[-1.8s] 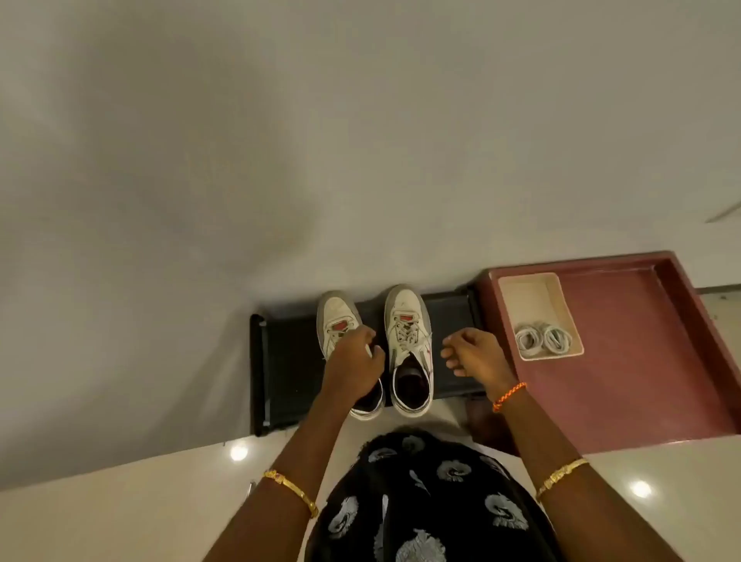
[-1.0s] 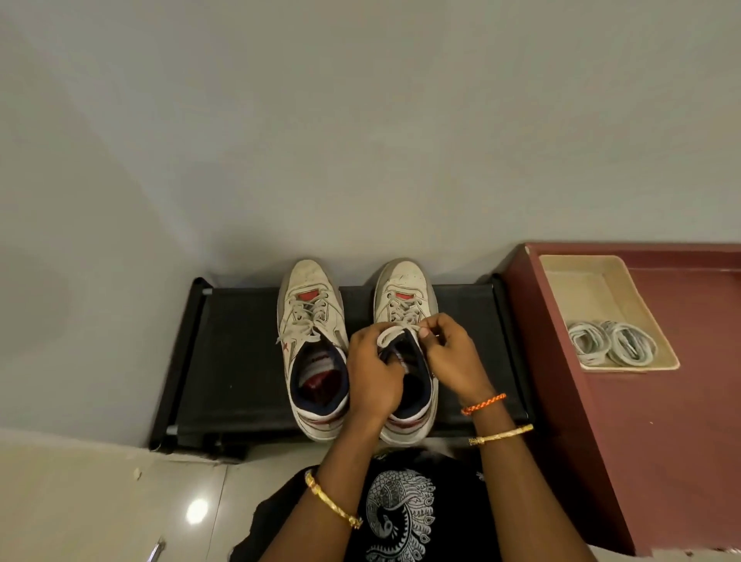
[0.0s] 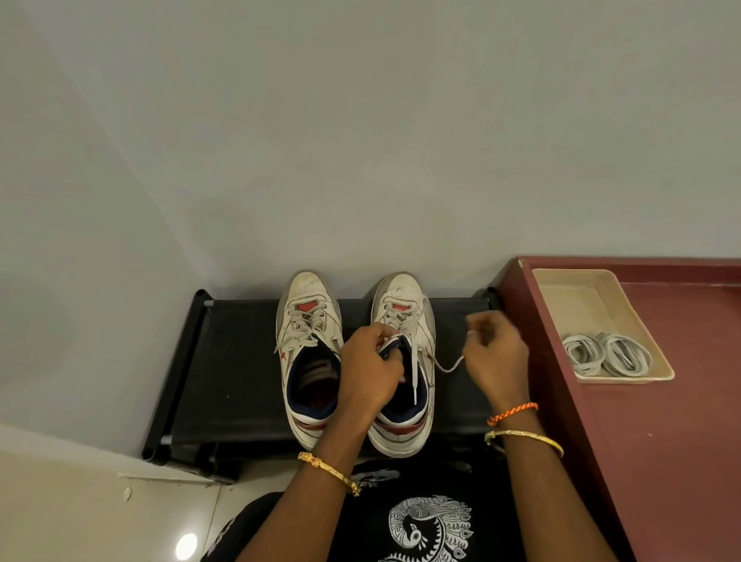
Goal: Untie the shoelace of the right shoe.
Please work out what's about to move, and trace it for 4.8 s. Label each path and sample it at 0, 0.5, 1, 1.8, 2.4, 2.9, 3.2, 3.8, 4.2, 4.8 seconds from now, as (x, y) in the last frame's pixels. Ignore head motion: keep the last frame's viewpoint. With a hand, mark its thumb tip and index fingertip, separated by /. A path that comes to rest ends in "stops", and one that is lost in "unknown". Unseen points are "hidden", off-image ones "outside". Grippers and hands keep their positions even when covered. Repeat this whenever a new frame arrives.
white shoelace: (410, 333) (409, 331) (385, 321) (414, 328) (399, 325) (407, 326) (383, 319) (402, 317) (372, 329) (391, 326)
left hand: (391, 348)/(395, 333) (397, 343)/(402, 340) (334, 277)/(320, 250) (408, 336)/(412, 308) (380, 316)/(380, 317) (417, 339)/(419, 328) (344, 296)/(344, 292) (405, 328)/(409, 324) (285, 315)/(227, 299) (387, 339)/(378, 331)
right hand: (470, 334)/(464, 319) (403, 359)/(403, 339) (409, 336)/(412, 327) (417, 340)/(443, 337) (423, 349)/(429, 353) (422, 347)/(428, 352) (419, 348)/(424, 352) (420, 354)/(423, 355) (418, 350)/(427, 332) (400, 341)/(403, 338)

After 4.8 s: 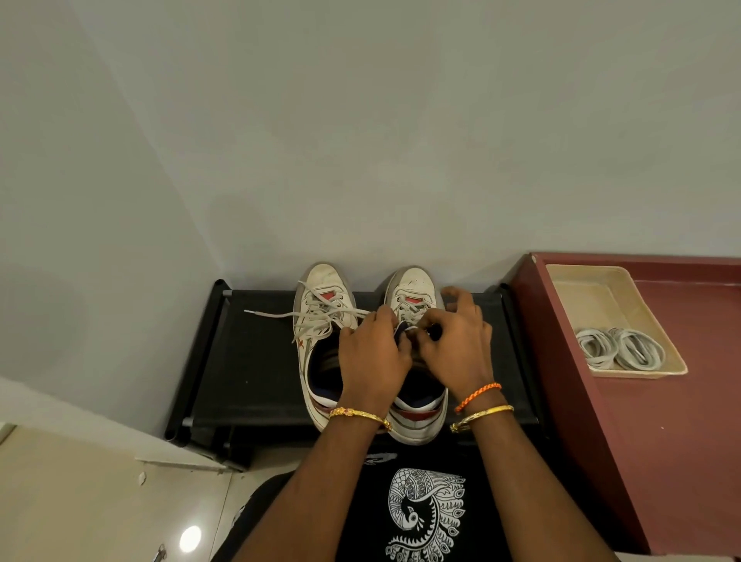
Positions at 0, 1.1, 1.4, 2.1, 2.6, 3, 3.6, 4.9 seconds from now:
left hand: (405, 327)/(396, 320) (399, 325)/(391, 328) (400, 324)/(391, 330) (414, 322)/(416, 306) (378, 306)/(383, 297) (429, 331)/(424, 318) (363, 281)/(367, 286) (403, 321)/(385, 319)
right hand: (417, 330)/(420, 327) (501, 317)/(501, 317) (532, 317)/(530, 314) (430, 328)/(438, 332) (442, 327)/(446, 332) (440, 327)/(443, 330) (436, 326)/(442, 333) (413, 319)/(415, 311)

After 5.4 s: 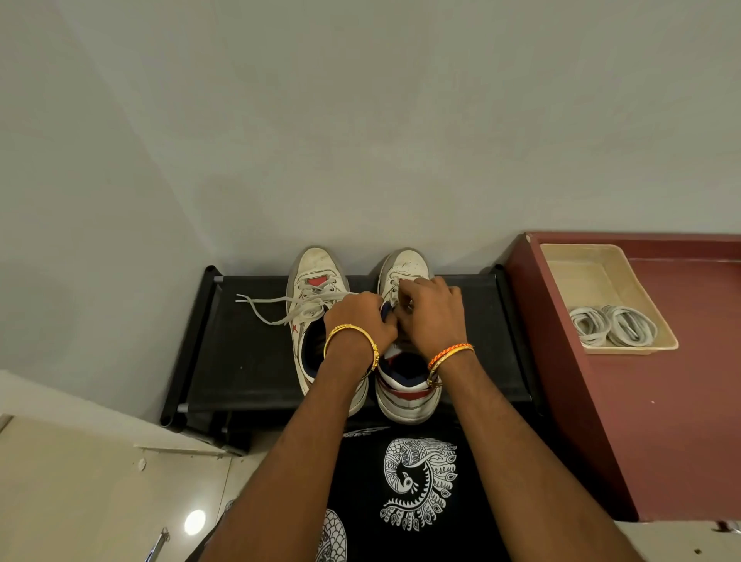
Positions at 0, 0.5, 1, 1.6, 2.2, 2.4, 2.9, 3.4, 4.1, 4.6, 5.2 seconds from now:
white shoelace: (394, 291) (414, 297) (398, 292) (411, 296) (412, 296) (416, 299) (411, 292) (409, 295) (413, 293) (388, 292) (414, 293)
left hand: (392, 306)/(380, 311) (393, 304)/(379, 305) (390, 305)/(379, 309) (394, 305)/(379, 307) (394, 305)/(381, 308) (396, 303)/(381, 302) (409, 309)/(410, 293) (404, 293)/(394, 295) (415, 303)/(409, 300) (320, 260)/(319, 256) (408, 295)/(404, 288)
right hand: (401, 298)/(400, 296) (458, 293)/(455, 289) (399, 307)/(398, 299) (452, 277)/(445, 281) (433, 294)/(431, 300) (500, 288)/(497, 293) (419, 313)/(427, 308) (433, 306)/(437, 308) (430, 307)/(433, 314) stops

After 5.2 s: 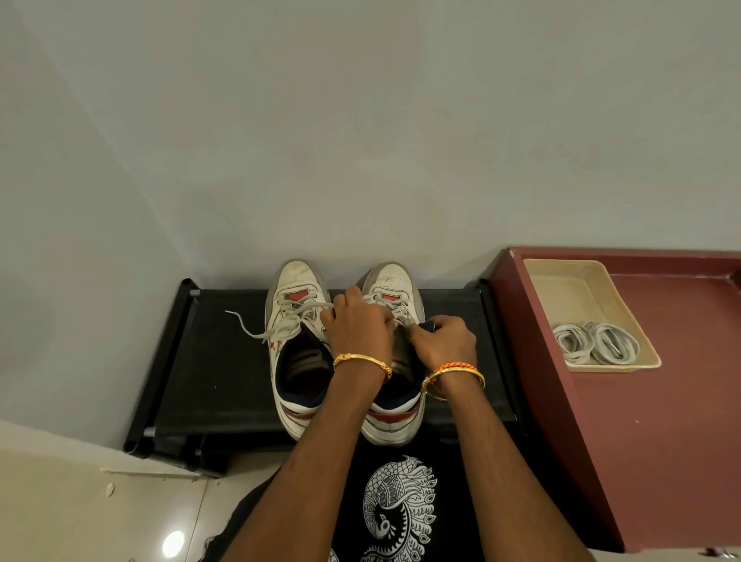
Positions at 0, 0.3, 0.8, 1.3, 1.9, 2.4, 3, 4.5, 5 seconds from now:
white shoelace: (396, 309) (373, 302) (375, 309) (381, 311) (378, 308) (389, 310) (378, 310) (398, 311) (396, 309)
left hand: (389, 312)/(386, 304) (310, 269)/(309, 267) (375, 334)/(352, 306) (373, 321)/(363, 321) (368, 324)/(366, 324) (373, 324)/(365, 321) (371, 321)/(364, 324) (402, 330)/(392, 316) (395, 314)/(396, 302)
right hand: (408, 323)/(416, 326) (411, 321)/(414, 328) (388, 317)/(387, 305) (415, 302)/(417, 304) (380, 324)/(382, 314) (449, 278)/(448, 278) (388, 316)/(387, 315) (421, 322)/(418, 324) (425, 321)/(420, 326)

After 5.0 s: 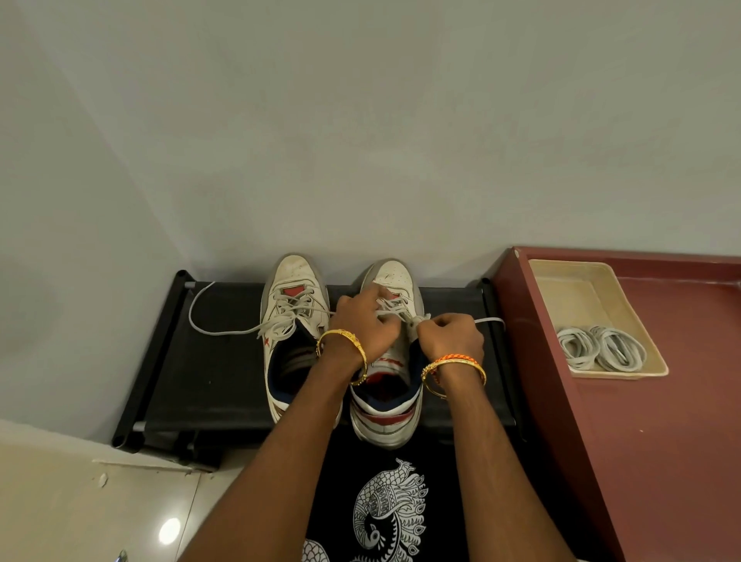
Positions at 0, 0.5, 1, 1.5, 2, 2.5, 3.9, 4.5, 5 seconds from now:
white shoelace: (395, 308) (394, 307) (400, 310) (388, 303) (406, 313) (395, 309) (386, 304) (373, 308) (395, 306)
left hand: (393, 313)/(395, 301) (384, 298)/(384, 298) (393, 310)/(390, 303) (364, 277)/(367, 279) (404, 304)/(400, 295) (376, 302)/(379, 299) (370, 321)/(366, 323) (365, 325)/(370, 318) (362, 326)/(362, 324)
right hand: (425, 321)/(419, 326) (422, 321)/(419, 326) (420, 322)/(419, 324) (419, 319)/(419, 323) (419, 320)/(416, 323) (419, 321)/(418, 323) (432, 293)/(430, 300) (377, 316)/(383, 308) (490, 272)/(490, 269)

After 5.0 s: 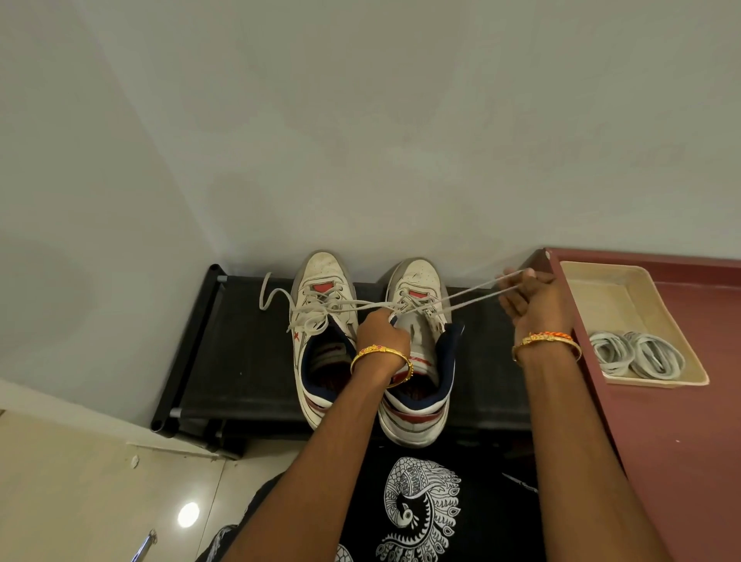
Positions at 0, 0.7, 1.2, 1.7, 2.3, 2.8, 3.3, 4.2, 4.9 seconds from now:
white shoelace: (424, 305) (406, 306) (409, 305) (410, 308) (424, 306) stops
left hand: (391, 324)/(391, 322) (394, 323)/(396, 316) (395, 324)/(396, 320) (395, 324)/(390, 313) (407, 305)/(414, 288) (416, 310)/(423, 295) (423, 329)/(420, 303) (426, 312)/(426, 301) (423, 303)/(418, 296)
right hand: (523, 273)/(523, 270) (423, 307)/(422, 303) (446, 280)/(434, 281) (432, 312)/(426, 317) (427, 317)/(440, 308) (438, 316)/(441, 325) stops

